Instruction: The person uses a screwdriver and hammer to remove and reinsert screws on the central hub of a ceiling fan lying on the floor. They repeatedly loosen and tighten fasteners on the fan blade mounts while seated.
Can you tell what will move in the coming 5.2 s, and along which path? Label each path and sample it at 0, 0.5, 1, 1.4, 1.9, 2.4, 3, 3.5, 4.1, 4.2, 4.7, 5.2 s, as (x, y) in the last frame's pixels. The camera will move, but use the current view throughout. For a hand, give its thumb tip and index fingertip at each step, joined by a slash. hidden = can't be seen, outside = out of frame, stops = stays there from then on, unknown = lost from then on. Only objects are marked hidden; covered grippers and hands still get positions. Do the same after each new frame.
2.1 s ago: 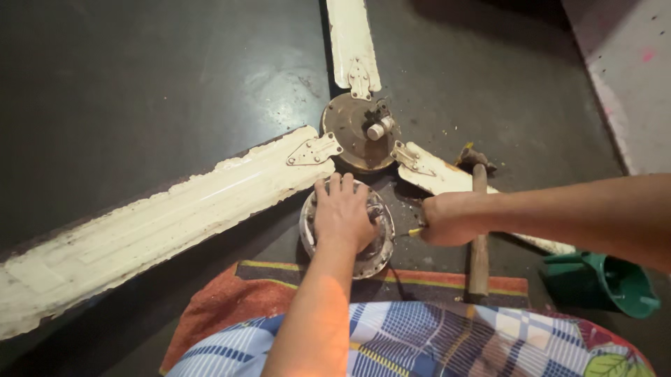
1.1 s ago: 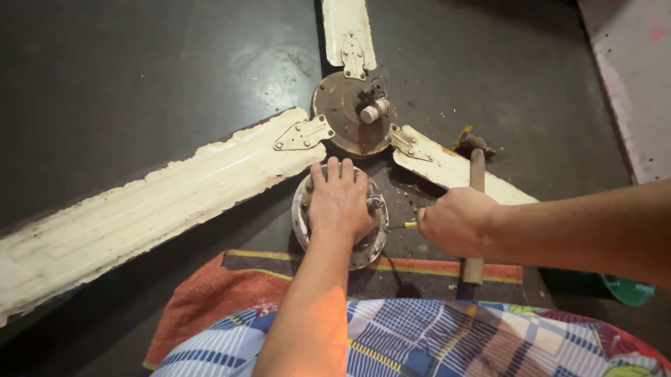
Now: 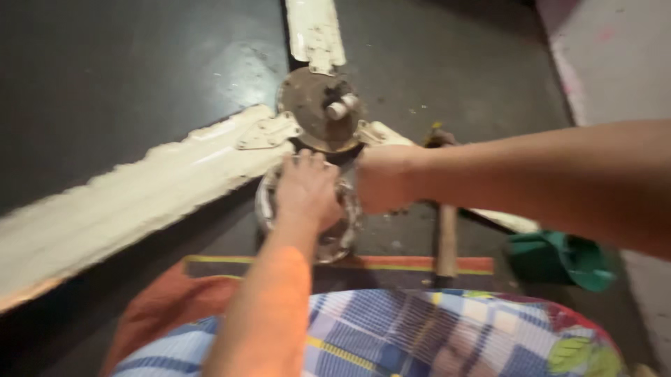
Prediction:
screwdriver with blue handle and yellow sleeve: (413, 207) (435, 207) (417, 235) (418, 239) (416, 211) (434, 204) (437, 203) (432, 201) (431, 200) stops
left hand: (350, 209)/(335, 171) (343, 196)/(336, 164) (340, 192)/(332, 162) (338, 193)/(336, 162) (371, 184)/(374, 162) (416, 174)/(411, 162) (439, 183)/(436, 173) (433, 176)/(429, 165) (425, 162)/(426, 157) (426, 162)/(427, 156) (428, 165)/(423, 153) (428, 164)/(426, 146)
right hand: (403, 198)/(406, 198) (442, 219)/(453, 213) (421, 247)/(429, 246) (424, 251)/(422, 254) (421, 226)/(415, 224) (423, 220)/(413, 220) (425, 217)/(409, 209) (419, 217)/(405, 210) (417, 217)/(403, 211) stops

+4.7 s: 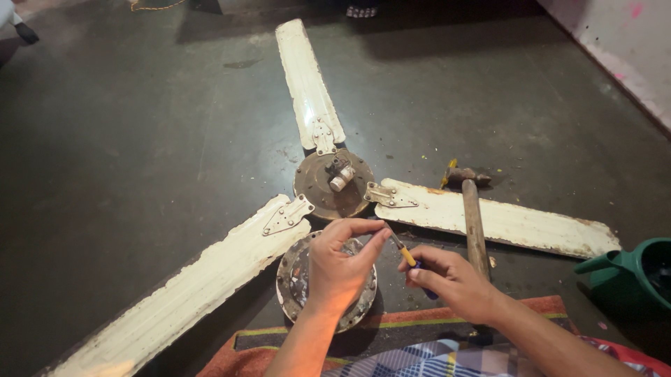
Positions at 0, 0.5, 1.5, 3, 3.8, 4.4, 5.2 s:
left hand: (385, 235)/(379, 225) (384, 234)/(379, 219) (396, 244)/(393, 232) (382, 231)/(378, 226) (350, 213)/(367, 212) (271, 217)/(316, 203) (264, 210)/(312, 196)
right hand: (412, 275)/(402, 271) (411, 276)/(402, 270) (406, 268)/(416, 252) (410, 267)/(428, 259) (410, 268)/(431, 261) (409, 267)/(429, 260) (408, 277)/(428, 269)

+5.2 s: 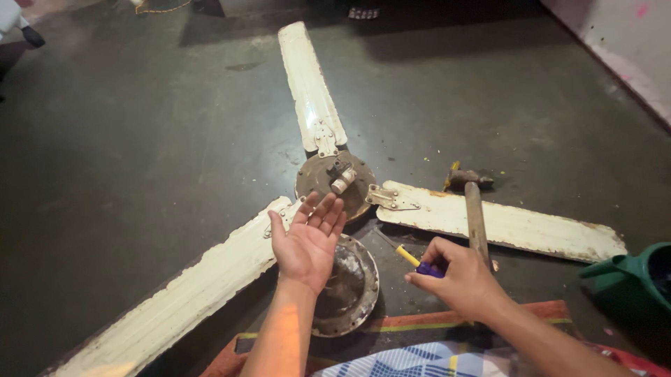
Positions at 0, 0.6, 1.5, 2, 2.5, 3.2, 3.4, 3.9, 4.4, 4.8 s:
screwdriver with blue handle and yellow sleeve: (415, 262) (426, 277) hidden hidden hidden (419, 262) (412, 238) (412, 221) (398, 217) (398, 217)
left hand: (268, 210)/(315, 196) (320, 235)/(318, 227) (351, 263)/(335, 232) (354, 272)/(336, 235) (353, 271)/(339, 236) (349, 264)/(337, 233) (346, 252)/(328, 225) (340, 216)/(345, 193) (353, 194)/(346, 189) (361, 192)/(354, 181)
right hand: (410, 278)/(431, 270) (427, 291)/(435, 283) (401, 288)/(412, 280) (408, 292)/(403, 289) (409, 296)/(412, 293) (433, 264)/(431, 246) (433, 239)/(428, 231) (434, 232)/(430, 220) (416, 236)/(416, 220) (415, 235)/(413, 221)

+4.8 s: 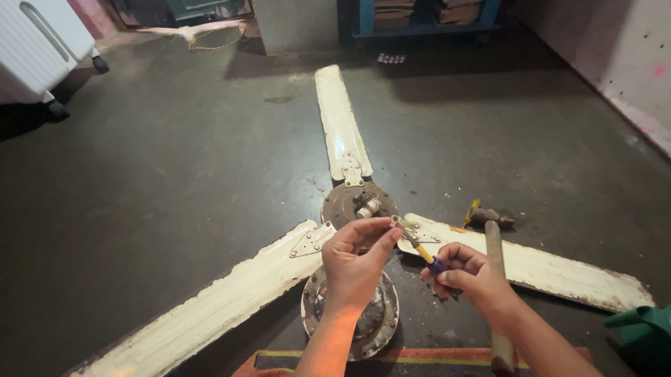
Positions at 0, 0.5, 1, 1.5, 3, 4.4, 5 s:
screwdriver with blue handle and yellow sleeve: (429, 259) (426, 253) (438, 267) (399, 270) (392, 258) (410, 271) (428, 284)
wooden-handled hammer: (497, 279) (497, 279) (497, 279) (499, 283) (473, 259) (500, 266) (482, 274)
left hand: (397, 233)/(390, 223) (385, 231)/(377, 217) (435, 288)/(435, 254) (418, 273)/(399, 269) (403, 263)/(387, 255) (422, 280)/(405, 253) (442, 289)/(424, 276)
right hand: (443, 276)/(441, 263) (443, 269)/(440, 258) (428, 281)/(436, 258) (484, 290)/(516, 276) (505, 326)/(500, 307) (504, 317)/(517, 314) (492, 316)/(498, 309)

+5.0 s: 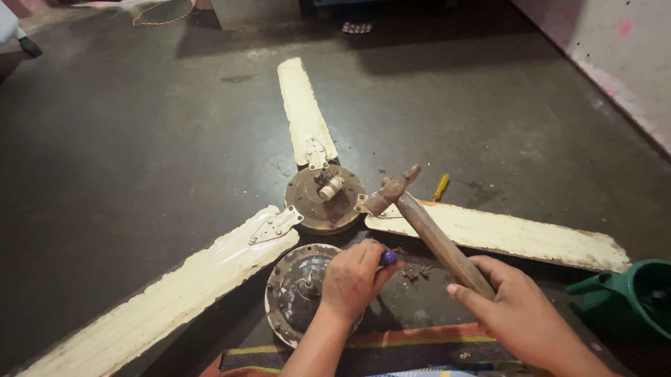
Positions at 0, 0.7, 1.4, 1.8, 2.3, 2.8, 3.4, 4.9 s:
screwdriver with blue handle and yellow sleeve: (386, 260) (382, 250) (359, 234) (360, 231) (363, 228) (364, 231) (358, 219) (353, 224)
wooden-handled hammer: (438, 245) (439, 247) (438, 255) (441, 220) (428, 242) (429, 245) (479, 238) (458, 262)
left hand: (401, 264)/(382, 251) (392, 255)/(379, 238) (372, 238)/(355, 228) (372, 234)/(357, 226) (375, 233)/(361, 224) (375, 236)/(359, 231) (364, 211)/(354, 215) (331, 201)/(346, 202)
right hand: (447, 287)/(456, 279) (448, 285)/(457, 281) (461, 307)/(459, 282) (464, 290)/(459, 239) (454, 302)/(446, 253) (456, 298)/(445, 257) (467, 247)/(471, 222) (418, 266)/(406, 258)

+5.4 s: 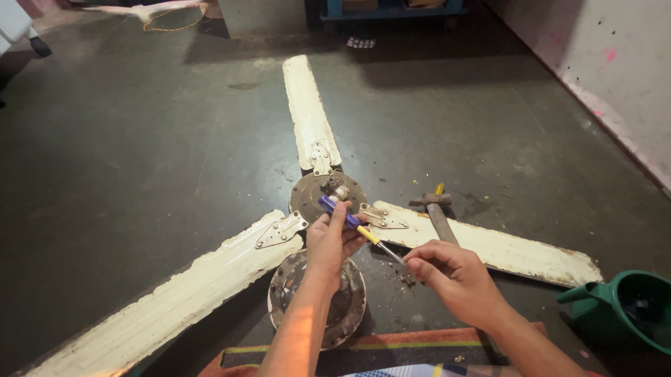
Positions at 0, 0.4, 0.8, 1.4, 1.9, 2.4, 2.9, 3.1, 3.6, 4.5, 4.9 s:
screwdriver with blue handle and yellow sleeve: (360, 227) (382, 235) (368, 256) (354, 258) (388, 273) (370, 289) (374, 287) (375, 289) (376, 294) (368, 299) (362, 280)
left hand: (339, 204)/(352, 206) (366, 209)/(376, 206) (345, 205)/(361, 231) (332, 209)/(348, 233) (381, 218)/(385, 240) (340, 209)/(348, 238) (333, 219)/(349, 239) (334, 217)/(350, 238) (340, 213)/(355, 238) (311, 162)/(332, 209) (287, 159)/(307, 199)
right hand: (414, 265)/(407, 265) (414, 258)/(392, 273) (390, 281)/(394, 307) (378, 286)/(382, 313) (399, 278)/(389, 293) (377, 293)/(380, 315) (375, 301)/(380, 314) (371, 303)/(377, 318) (373, 312)/(373, 331) (385, 331)/(358, 335) (414, 316)/(393, 334)

